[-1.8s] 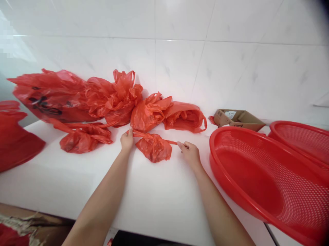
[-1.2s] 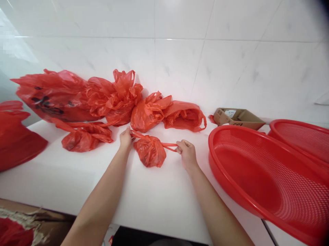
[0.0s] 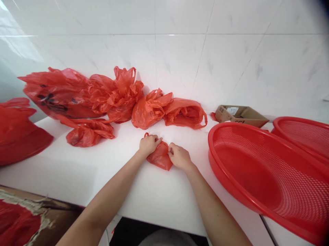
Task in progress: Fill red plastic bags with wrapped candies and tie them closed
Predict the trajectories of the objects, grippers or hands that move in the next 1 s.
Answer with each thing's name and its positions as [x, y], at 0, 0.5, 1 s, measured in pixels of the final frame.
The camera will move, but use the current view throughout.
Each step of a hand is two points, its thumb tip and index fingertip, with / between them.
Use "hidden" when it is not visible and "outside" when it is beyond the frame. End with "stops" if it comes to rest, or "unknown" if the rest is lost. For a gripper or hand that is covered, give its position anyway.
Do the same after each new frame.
small filled red plastic bag: [160, 156] [155, 155] [153, 159]
left hand: [160, 141]/[157, 142] [154, 143]/[151, 134] [147, 153]/[149, 151]
right hand: [171, 154]/[169, 153] [170, 141]/[173, 145] [189, 131]/[188, 135]

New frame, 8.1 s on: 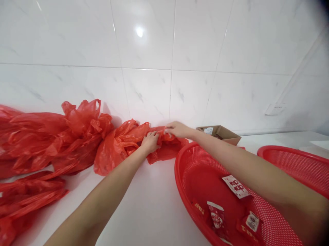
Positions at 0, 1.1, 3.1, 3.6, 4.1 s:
red plastic bag with loop handles: [164, 141] [257, 228] outside outside outside
left hand: [161, 142]/[160, 135] [180, 224]/[169, 227] unknown

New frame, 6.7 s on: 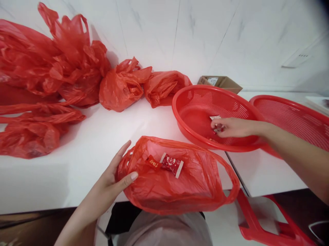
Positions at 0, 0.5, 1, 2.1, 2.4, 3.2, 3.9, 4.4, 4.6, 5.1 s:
red plastic bag with loop handles: [176, 176] [176, 179] [177, 181] [172, 184] [169, 182] [164, 186] [169, 188] stops
small red candy with white label: [218, 128] [166, 178] stops
white candy packet with red characters: [215, 118] [215, 118] [215, 124] [161, 157] [160, 155] [167, 155] [157, 161] [156, 163] [158, 158] [156, 157]
left hand: [136, 169]/[129, 142] [137, 166]/[131, 141] [136, 165]/[130, 141] [134, 167]/[127, 143] [134, 168]/[126, 143] [143, 168]/[147, 158] [149, 168]/[158, 169] [142, 161]/[150, 163] [142, 161]/[152, 156] [150, 167]/[157, 158]
right hand: [218, 135]/[215, 133] [175, 154]/[168, 146] [215, 131]/[212, 124] [170, 165]/[167, 156] [163, 160]/[154, 147] [170, 153]/[167, 149] [165, 147]/[164, 156] [160, 158]/[158, 164] [162, 156]/[160, 160] [165, 153]/[159, 159]

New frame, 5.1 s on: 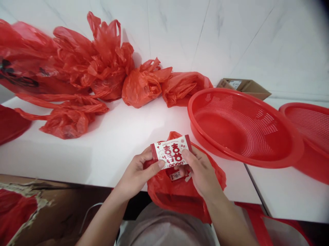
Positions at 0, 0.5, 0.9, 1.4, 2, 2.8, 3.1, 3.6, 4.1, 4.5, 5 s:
white candy packet with red characters: [172, 152] [171, 157] [171, 157] [172, 156] [166, 164] hidden hidden hidden hidden hidden hidden
dark red candy packet with gold characters: hidden hidden hidden hidden hidden [169, 162] [168, 162] [164, 169] [172, 148] [172, 149] [171, 152]
left hand: [165, 161]/[172, 153] [165, 160]/[173, 154] [162, 158]/[170, 153] [152, 151]/[166, 149] [159, 155]/[169, 152] [165, 175]/[171, 162] [163, 168]/[170, 160] [155, 156]/[161, 168] [159, 162]/[163, 164] [154, 158]/[156, 162] [152, 157]/[154, 160]
right hand: [181, 149]/[174, 154] [181, 148]/[173, 148] [185, 146]/[172, 151] [175, 152]/[173, 157] [191, 150]/[171, 147] [173, 150]/[175, 158] [180, 145]/[186, 163] [167, 166]/[164, 174] [175, 151]/[170, 154] [171, 158]/[173, 167] [170, 163]/[170, 166]

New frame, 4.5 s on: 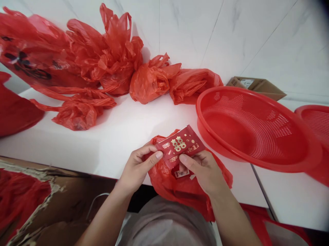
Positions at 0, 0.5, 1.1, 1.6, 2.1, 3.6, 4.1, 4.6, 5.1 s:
red plastic bag with loop handles: [187, 182] [186, 182] [186, 181] [186, 180] [186, 180] [178, 174] [183, 178] stops
dark red candy packet with gold characters: [179, 146] [179, 148] [177, 149] [177, 149] [178, 149] [193, 146] [183, 146] [184, 148] [185, 149]
left hand: [161, 153]/[163, 157] [160, 152]/[161, 155] [158, 152]/[161, 155] [160, 151]/[162, 155] [160, 151]/[162, 154] [147, 143]/[145, 138] [163, 151]/[163, 156] [164, 154]/[163, 160] [166, 156]/[165, 161]
right hand: [179, 154]/[180, 164] [178, 159]/[177, 162] [177, 160]/[175, 164] [177, 160]/[176, 164] [176, 159]/[176, 162] [202, 150]/[201, 151] [190, 157]/[185, 154] [191, 157]/[186, 154] [192, 156]/[189, 155]

